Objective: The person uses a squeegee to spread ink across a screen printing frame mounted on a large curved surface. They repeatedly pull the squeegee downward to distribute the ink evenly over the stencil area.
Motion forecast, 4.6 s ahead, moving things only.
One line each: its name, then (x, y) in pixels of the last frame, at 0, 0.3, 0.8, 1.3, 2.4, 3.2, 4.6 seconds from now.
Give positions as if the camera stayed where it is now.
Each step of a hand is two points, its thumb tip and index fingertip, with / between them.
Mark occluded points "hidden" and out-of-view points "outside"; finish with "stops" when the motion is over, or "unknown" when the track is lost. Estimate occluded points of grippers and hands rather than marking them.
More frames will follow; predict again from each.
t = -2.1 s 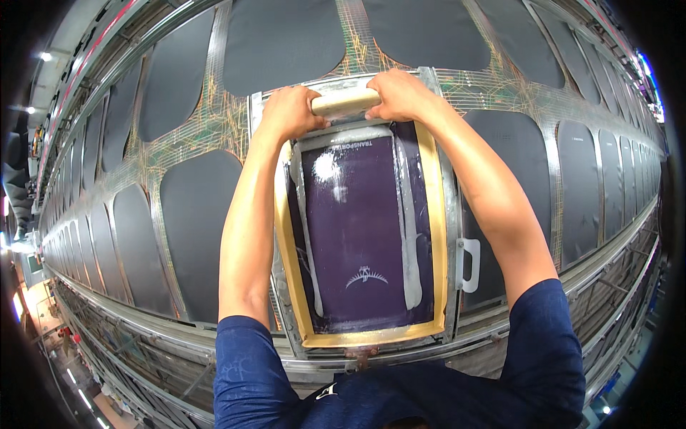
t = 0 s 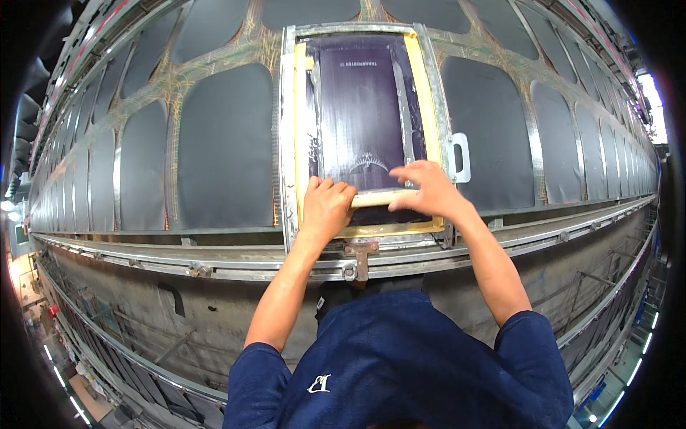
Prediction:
wooden-handled squeegee: (375, 199) (373, 200) (250, 201) (240, 236) (238, 80) (236, 97) (239, 208)
metal screen printing frame with purple mesh: (362, 129) (363, 127) (260, 123) (250, 136) (238, 136) (238, 136) (256, 138)
left hand: (349, 208)/(352, 198) (343, 210)/(350, 198) (235, 212)/(237, 199) (223, 244)/(226, 229) (223, 93)/(225, 83) (216, 110)/(218, 100) (216, 215)/(220, 203)
right hand: (403, 190)/(406, 171) (454, 127)/(459, 132) (344, 123)/(350, 125) (318, 129)/(326, 133) (253, 86)/(259, 78) (254, 102)/(258, 93) (332, 132)/(344, 135)

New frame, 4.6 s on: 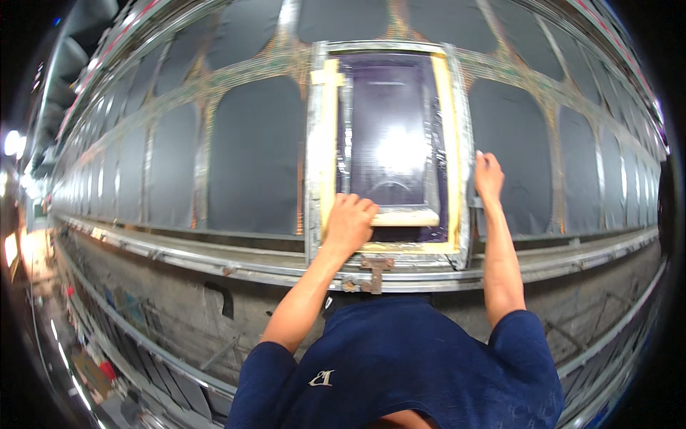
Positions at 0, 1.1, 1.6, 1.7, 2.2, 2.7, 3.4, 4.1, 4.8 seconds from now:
wooden-handled squeegee: (394, 218) (262, 230) (269, 88) (270, 75) (269, 107) (267, 186) (274, 66) (268, 210) (209, 205)
metal screen printing frame with purple mesh: (389, 145) (281, 149) (279, 144) (279, 144) (279, 144) (279, 144) (279, 144) (279, 144) (233, 143)
left hand: (361, 223)/(371, 210) (240, 240)/(246, 225) (253, 98)/(253, 89) (254, 87)/(254, 76) (254, 120)/(254, 108) (249, 190)/(252, 181) (262, 79)/(261, 68) (249, 216)/(251, 204) (196, 212)/(198, 202)
right hand: (475, 153)/(480, 157) (350, 145)/(356, 147) (301, 91)/(315, 73) (280, 73)/(289, 53) (287, 113)/(292, 105) (293, 187)/(291, 181) (290, 72)/(295, 63) (284, 198)/(292, 180) (276, 138)/(285, 143)

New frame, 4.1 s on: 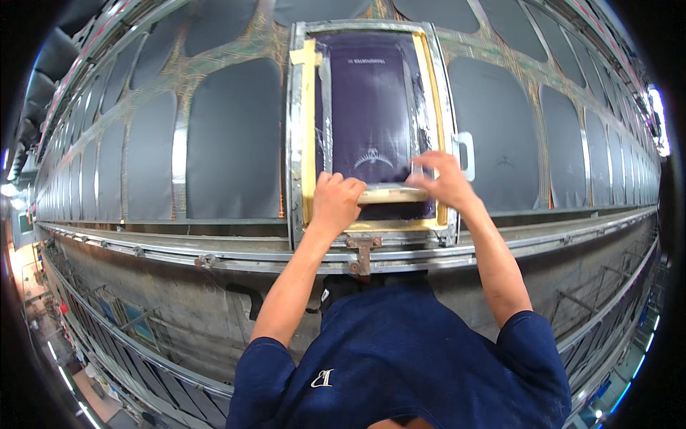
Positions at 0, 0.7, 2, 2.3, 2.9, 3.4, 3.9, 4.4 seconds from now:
wooden-handled squeegee: (384, 195) (296, 189) (242, 54) (244, 58) (235, 172) (245, 49) (240, 105) (238, 202)
metal screen printing frame with purple mesh: (372, 125) (306, 118) (250, 131) stops
left hand: (354, 202)/(362, 188) (270, 199)/(276, 186) (228, 67)/(228, 58) (230, 72)/(229, 63) (219, 178)/(220, 169) (232, 62)/(232, 50) (226, 117)/(225, 110) (219, 211)/(222, 198)
right hand: (409, 182)/(413, 163) (391, 117)/(398, 124) (250, 58)/(260, 48) (257, 63)/(265, 57) (255, 174)/(255, 168) (258, 54)/(267, 46) (255, 109)/(260, 101) (304, 130)/(320, 126)

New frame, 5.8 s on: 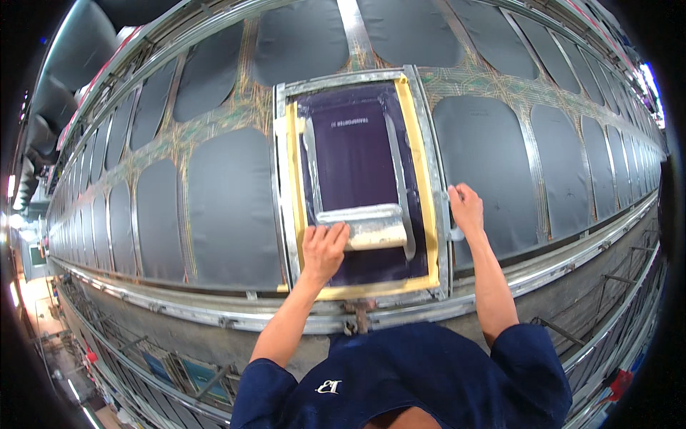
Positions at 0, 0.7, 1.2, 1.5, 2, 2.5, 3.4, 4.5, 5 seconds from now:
wooden-handled squeegee: (363, 232) (352, 94) (376, 256) (369, 192) (352, 88) (371, 195) (351, 270) (232, 197) (229, 140)
metal screen printing frame with purple mesh: (360, 180) (360, 180) (360, 180) (360, 180) (360, 180) (360, 180) (347, 182) (248, 200) (248, 200)
left hand: (340, 238)/(347, 226) (336, 108)/(332, 98) (348, 256)/(356, 248) (342, 200)/(345, 192) (336, 100)/(332, 89) (345, 203)/(346, 197) (318, 275)/(326, 264) (214, 204)/(219, 195) (222, 153)/(214, 147)
right hand: (451, 187)/(455, 190) (370, 106)/(374, 96) (400, 253)/(400, 244) (393, 196)/(393, 188) (371, 97)/(376, 89) (393, 200)/(395, 193) (442, 172)/(447, 179) (342, 268)/(352, 254) (383, 300)/(390, 294)

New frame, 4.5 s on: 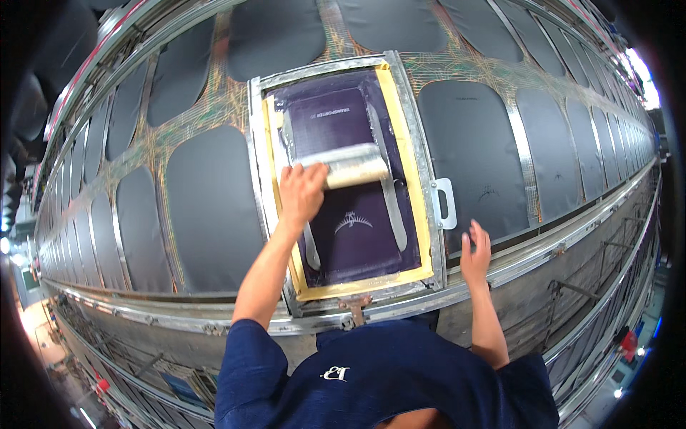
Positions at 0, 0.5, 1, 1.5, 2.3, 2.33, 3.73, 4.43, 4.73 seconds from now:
wooden-handled squeegee: (343, 171) (329, 103) (346, 263) (387, 218) (293, 227) (290, 226) (343, 163) (326, 86) (343, 151)
left hand: (313, 181)/(325, 169) (319, 118)/(306, 111) (319, 266)/(337, 255) (376, 204)/(399, 201) (300, 252)/(287, 249) (298, 252)/(285, 250) (330, 180)/(325, 173) (308, 99)/(301, 92) (318, 164)/(316, 158)
right hand: (466, 236)/(472, 222) (493, 261)/(494, 255) (487, 253)/(488, 249) (488, 258)/(490, 255) (481, 255)/(481, 251) (481, 256)/(481, 251) (472, 198)/(475, 185) (349, 92)/(352, 83) (371, 153)/(370, 144)

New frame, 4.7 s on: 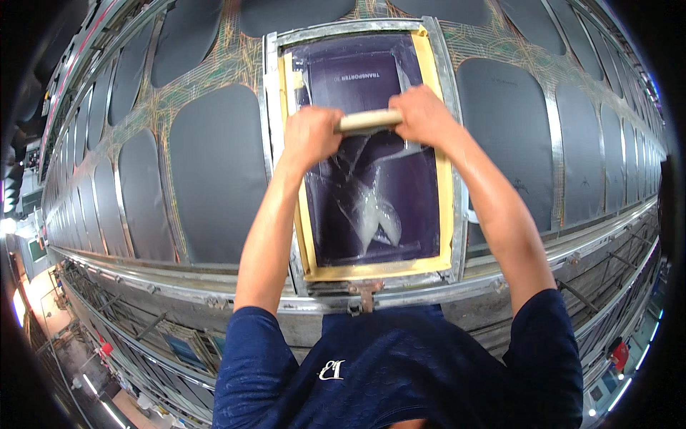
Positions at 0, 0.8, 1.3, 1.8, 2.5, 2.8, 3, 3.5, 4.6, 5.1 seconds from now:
wooden-handled squeegee: (368, 121) (368, 78) (364, 81) (382, 239) (284, 239) (235, 265) (237, 279) (211, 128) (233, 241) (207, 93)
metal screen printing frame with purple mesh: (363, 148) (363, 148) (363, 148) (363, 148) (280, 150) (236, 162) (243, 164) (234, 170) stops
left hand: (338, 133)/(337, 126) (332, 87)/(332, 82) (339, 91)/(335, 83) (348, 246)/(359, 231) (258, 246)/(260, 238) (216, 273)/(216, 267) (219, 280)/(219, 274) (193, 143)/(193, 133) (216, 242)/(212, 240) (194, 112)/(190, 104)
right hand: (399, 127)/(399, 116) (395, 87)/(396, 76) (393, 90)/(396, 78) (423, 212)/(436, 189) (375, 151)/(384, 155) (309, 164)/(320, 166) (310, 165)/(322, 167) (255, 138)/(265, 117) (258, 240)/(250, 231) (224, 100)/(230, 87)

